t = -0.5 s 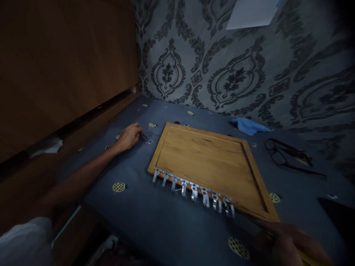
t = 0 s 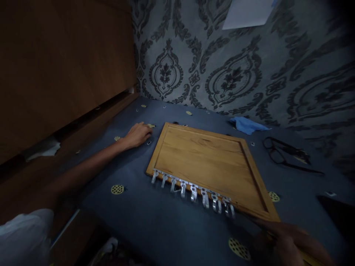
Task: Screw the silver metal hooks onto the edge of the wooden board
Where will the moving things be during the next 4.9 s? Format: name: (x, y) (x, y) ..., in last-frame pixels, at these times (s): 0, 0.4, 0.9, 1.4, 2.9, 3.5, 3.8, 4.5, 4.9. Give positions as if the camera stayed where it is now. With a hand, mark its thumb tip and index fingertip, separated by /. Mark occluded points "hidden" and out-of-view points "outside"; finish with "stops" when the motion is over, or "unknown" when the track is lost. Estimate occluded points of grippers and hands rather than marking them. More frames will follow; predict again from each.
yellow and black screwdriver: hidden hidden outside outside outside outside outside outside (336, 219)
small metal screw: hidden hidden (172, 137) (231, 196) (227, 202) stops
left hand: (151, 136)/(151, 135) (153, 137)/(152, 132) (173, 137)/(172, 137) (229, 192)/(234, 199) (225, 196)/(228, 204) (226, 214)/(230, 201) (227, 218)/(236, 196) (227, 220)/(236, 187) (227, 222)/(236, 185)

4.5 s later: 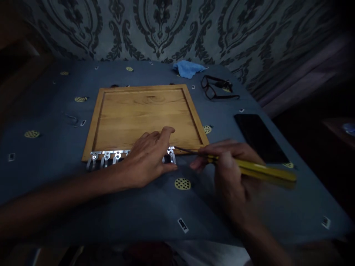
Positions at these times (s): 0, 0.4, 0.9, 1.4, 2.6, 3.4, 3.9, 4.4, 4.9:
yellow and black screwdriver: (244, 167) (234, 129) (218, 134) (215, 137) (198, 121) (198, 122) (199, 122) (202, 119) (200, 119)
right hand: (213, 148)/(203, 154) (202, 122)/(208, 128) (193, 130)/(196, 136) (189, 134)/(193, 138) (174, 127)/(182, 130) (177, 128)/(187, 125) (180, 127)/(188, 127) (190, 121)/(190, 120) (187, 121)/(188, 121)

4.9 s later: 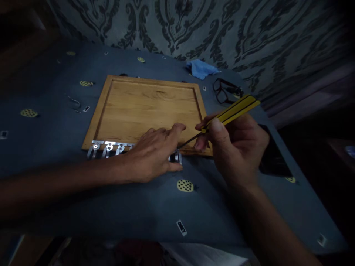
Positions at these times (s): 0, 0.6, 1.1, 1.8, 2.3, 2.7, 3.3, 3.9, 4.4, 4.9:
yellow and black screwdriver: (223, 119) (222, 123) (219, 125) (229, 121) (226, 121) (221, 120) (220, 120) (218, 119) (218, 120) (233, 119)
right hand: (208, 119)/(206, 120) (198, 128)/(204, 127) (193, 131)/(202, 130) (206, 122)/(212, 124) (203, 123)/(208, 127) (199, 125)/(203, 118) (199, 126)/(202, 119) (202, 123)/(202, 115) (200, 125)/(202, 116) (211, 122)/(214, 121)

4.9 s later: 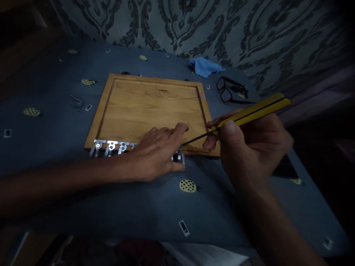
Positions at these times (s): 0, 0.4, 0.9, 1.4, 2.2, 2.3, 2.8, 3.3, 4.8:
yellow and black screwdriver: (241, 118) (230, 120) (224, 122) (226, 120) (226, 120) (223, 119) (246, 122) (238, 130) (235, 132)
right hand: (217, 121)/(220, 120) (207, 123)/(211, 124) (198, 130)/(207, 121) (204, 122)/(215, 121) (201, 127)/(208, 117) (202, 127)/(205, 115) (217, 122)/(227, 122) (205, 131)/(214, 131) (196, 134)/(208, 133)

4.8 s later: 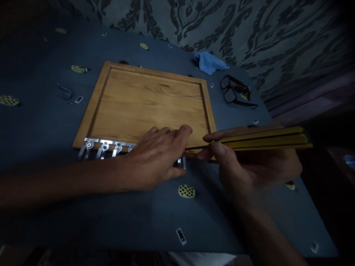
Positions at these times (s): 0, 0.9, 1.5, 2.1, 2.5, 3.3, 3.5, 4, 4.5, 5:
yellow and black screwdriver: (251, 141) (243, 127) (260, 131) (249, 133) (245, 130) (263, 133) (254, 134) (249, 136) (264, 139) (248, 138)
right hand: (203, 139)/(217, 139) (212, 133)/(218, 125) (223, 132)/(229, 131) (210, 135)/(221, 132) (213, 139)/(219, 123) (218, 134)/(239, 126) (213, 136)/(228, 131) (209, 139)/(224, 135) (210, 141)/(220, 135) (208, 140)/(215, 136)

